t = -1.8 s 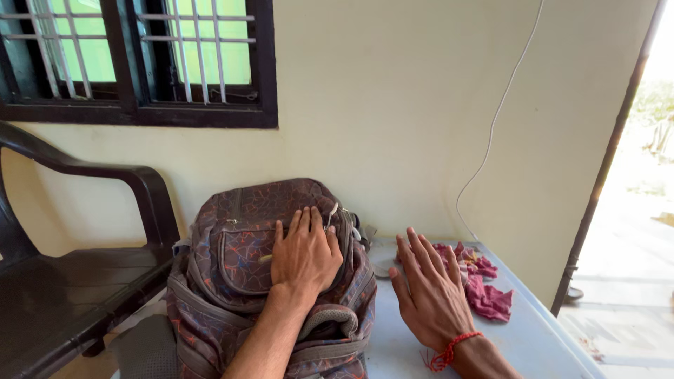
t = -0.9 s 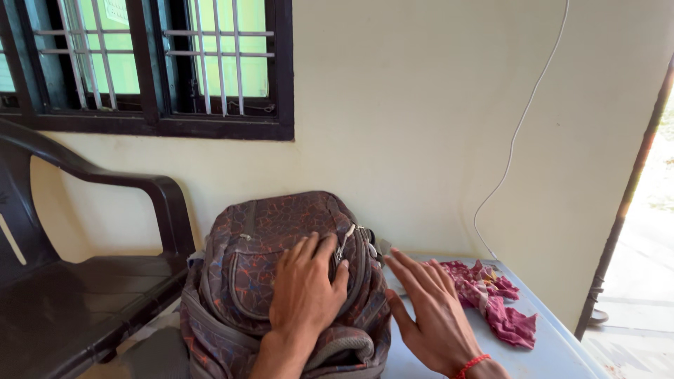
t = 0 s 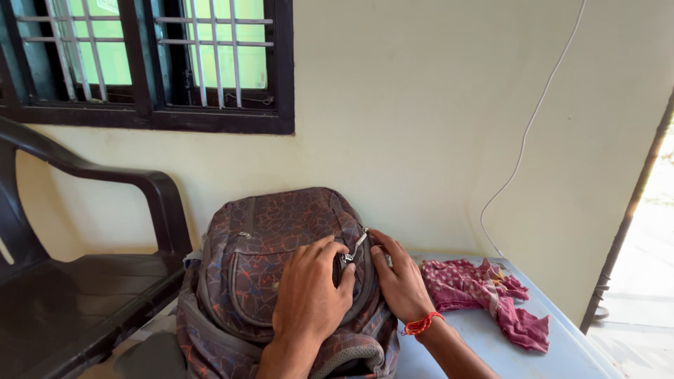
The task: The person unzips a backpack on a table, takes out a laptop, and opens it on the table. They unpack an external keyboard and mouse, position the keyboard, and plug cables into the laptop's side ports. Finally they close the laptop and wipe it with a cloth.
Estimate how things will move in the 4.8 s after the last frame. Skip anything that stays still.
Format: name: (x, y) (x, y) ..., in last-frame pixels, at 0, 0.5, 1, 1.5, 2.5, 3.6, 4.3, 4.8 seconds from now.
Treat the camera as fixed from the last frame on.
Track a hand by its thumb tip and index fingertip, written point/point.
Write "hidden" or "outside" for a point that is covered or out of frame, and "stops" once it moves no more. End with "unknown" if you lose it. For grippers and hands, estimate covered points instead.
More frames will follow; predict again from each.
brown patterned backpack: (286, 290) (286, 290) (293, 279) (275, 280) (91, 307) (67, 308) (75, 310) (65, 309)
left hand: (351, 265)/(343, 246) (269, 253)/(224, 232) (251, 257)/(224, 291) (209, 246)/(170, 253) outside (160, 250)/(142, 259) (107, 237)/(108, 238) (106, 237)/(107, 239)
right hand: (376, 249)/(373, 231) (379, 248)/(382, 246) (349, 267)/(365, 254) (341, 254)/(354, 222) (209, 253)/(209, 252) (196, 288)/(209, 272) (152, 215)/(142, 198) (160, 222)/(159, 221)

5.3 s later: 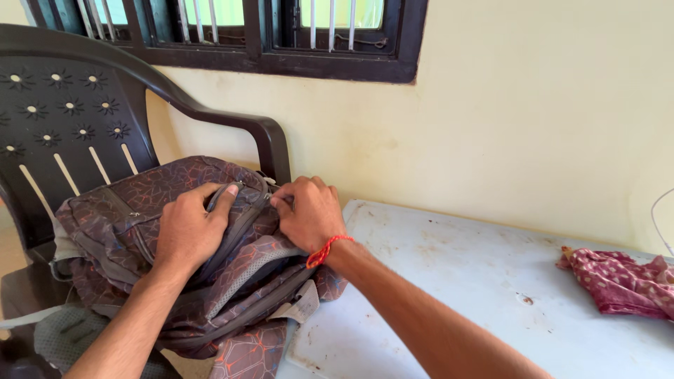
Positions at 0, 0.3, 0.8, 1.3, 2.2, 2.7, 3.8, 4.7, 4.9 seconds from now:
brown patterned backpack: (190, 258) (192, 260) (190, 261) (196, 261) (187, 266) (181, 256) (169, 258) (160, 267) (156, 278)
black HP laptop with stickers: hidden hidden hidden (206, 216) (206, 216) (206, 216) (260, 224) (342, 255) (374, 264)
left hand: (234, 190)/(231, 194) (240, 191)/(236, 196) (205, 156)/(201, 170) (136, 146)/(132, 158) (196, 216)/(200, 203) (225, 235)/(203, 222) (220, 273)/(233, 225) (212, 280)/(254, 239) (226, 273)/(267, 242)
right hand: (276, 202)/(277, 203) (269, 218)/(270, 216) (222, 266)/(229, 221) (229, 279)/(248, 277) (258, 241)/(276, 203) (266, 214)/(276, 194) (335, 179)/(331, 190) (365, 223)/(374, 213) (394, 229)/(392, 228)

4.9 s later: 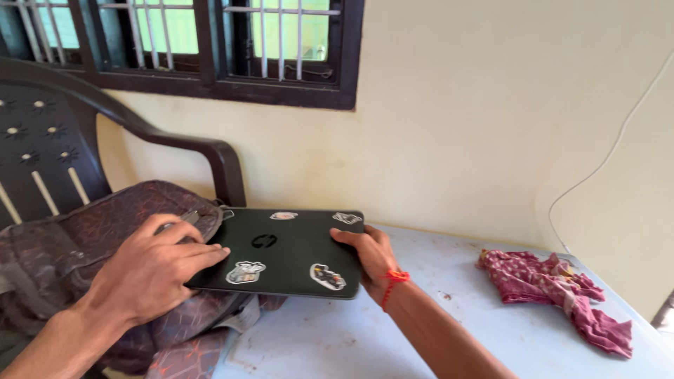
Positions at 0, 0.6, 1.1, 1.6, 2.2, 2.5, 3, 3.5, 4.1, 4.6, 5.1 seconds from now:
brown patterned backpack: (116, 279) (178, 248) stops
black HP laptop with stickers: (274, 251) (380, 256) (436, 261) (434, 242) (427, 224) (427, 219) (435, 226) (426, 214) (456, 205) (462, 220) (456, 201)
left hand: (184, 276)/(223, 247) (293, 287)/(320, 251) (382, 333)/(382, 291) (395, 329)/(361, 215) (356, 237)/(346, 230) (353, 234)/(341, 223) (331, 244)/(325, 227) (306, 241)/(308, 213) (312, 232)/(322, 194) (321, 247)/(321, 207) (323, 221)/(302, 218)
right hand: (336, 231)/(339, 231) (430, 242)/(425, 253) (487, 251)/(476, 251) (491, 244)/(490, 223) (492, 232)/(503, 203) (491, 231)/(488, 207) (508, 265)/(505, 229) (496, 267)/(493, 224) (514, 268)/(532, 208) (515, 261)/(515, 212) (502, 234)/(510, 209)

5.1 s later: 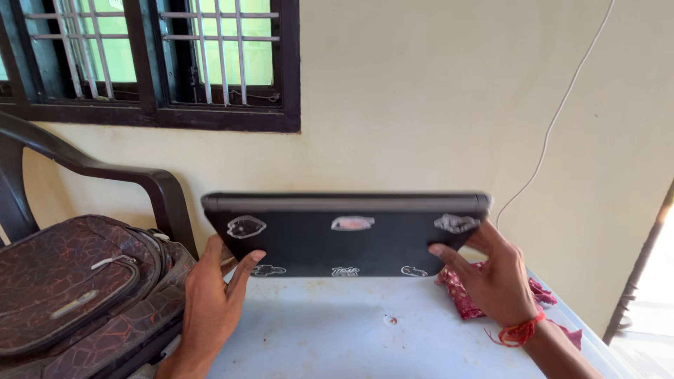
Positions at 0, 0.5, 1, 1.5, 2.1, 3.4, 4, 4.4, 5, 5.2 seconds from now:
black HP laptop with stickers: (348, 237) (359, 263) (362, 274) (362, 277) (362, 277) (367, 268) (365, 242) (364, 240) (358, 242) (356, 241)
left hand: (263, 248)/(241, 246) (289, 253)/(272, 248) (298, 262)/(283, 276) (304, 262)/(282, 254) (346, 329)/(324, 274) (350, 239)/(313, 230) (343, 252)/(334, 206) (340, 249)/(334, 206) (355, 254)/(334, 224) (357, 256)/(331, 225)
right hand: (438, 251)/(445, 226) (432, 240)/(429, 242) (422, 256)/(433, 275) (417, 265)/(424, 261) (388, 324)/(393, 276) (372, 331)/(375, 316) (362, 338)/(368, 290) (375, 324)/(366, 289) (376, 321)/(375, 294) (380, 322)/(378, 284)

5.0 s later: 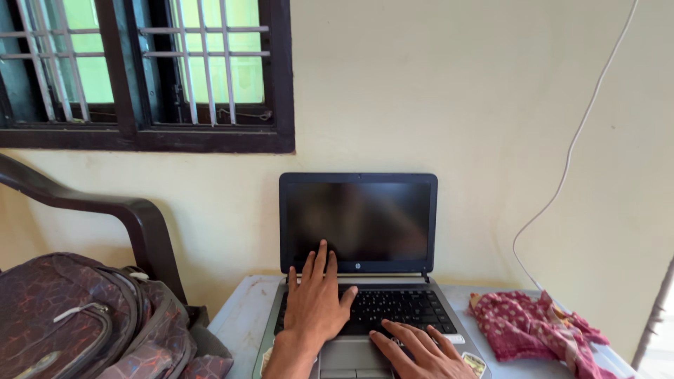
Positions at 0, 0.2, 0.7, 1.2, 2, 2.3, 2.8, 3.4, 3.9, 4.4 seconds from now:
brown patterned backpack: (90, 326) (90, 326) (90, 326) (90, 326) outside outside outside outside (28, 375) (22, 374)
left hand: (355, 288)/(329, 251) (357, 290)/(326, 253) (352, 291)/(322, 254) (303, 279)/(283, 248) (88, 297)/(72, 285) (41, 242)/(41, 239) (89, 373)/(116, 339) (114, 294)/(100, 294) (148, 272)/(135, 278) (151, 312)/(137, 292)
right hand: (383, 370)/(380, 334) (388, 370)/(383, 322) (390, 368)/(385, 327) (377, 378)/(387, 317) (387, 360)/(387, 320) (387, 361)/(387, 324) (385, 362)/(385, 324) (379, 368)/(380, 332) (379, 362)/(379, 328) (335, 338)/(341, 315)

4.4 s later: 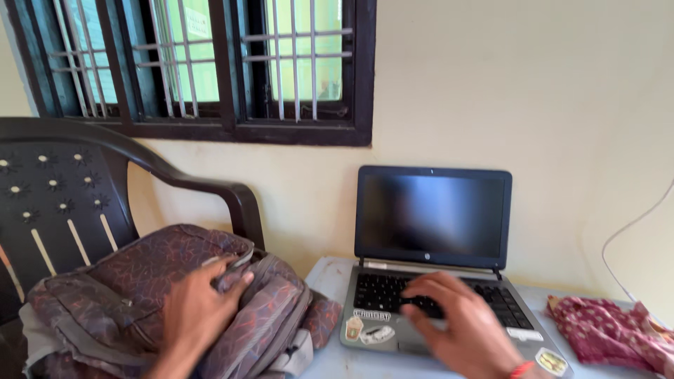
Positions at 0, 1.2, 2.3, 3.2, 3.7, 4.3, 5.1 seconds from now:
brown patterned backpack: (174, 307) (187, 304) (188, 301) (174, 325) (176, 329) (161, 335) (160, 341)
left hand: (253, 275)/(238, 259) (188, 301)/(199, 267) (221, 273)/(238, 279) (269, 238)/(255, 256) (227, 225)/(214, 235) (224, 327)/(220, 281) (212, 292)/(207, 267)
right hand: (407, 312)/(411, 294) (280, 270)/(268, 263) (294, 258)/(298, 260) (256, 331)/(258, 324) (256, 372)/(255, 365) outside/(225, 360) outside/(266, 363)

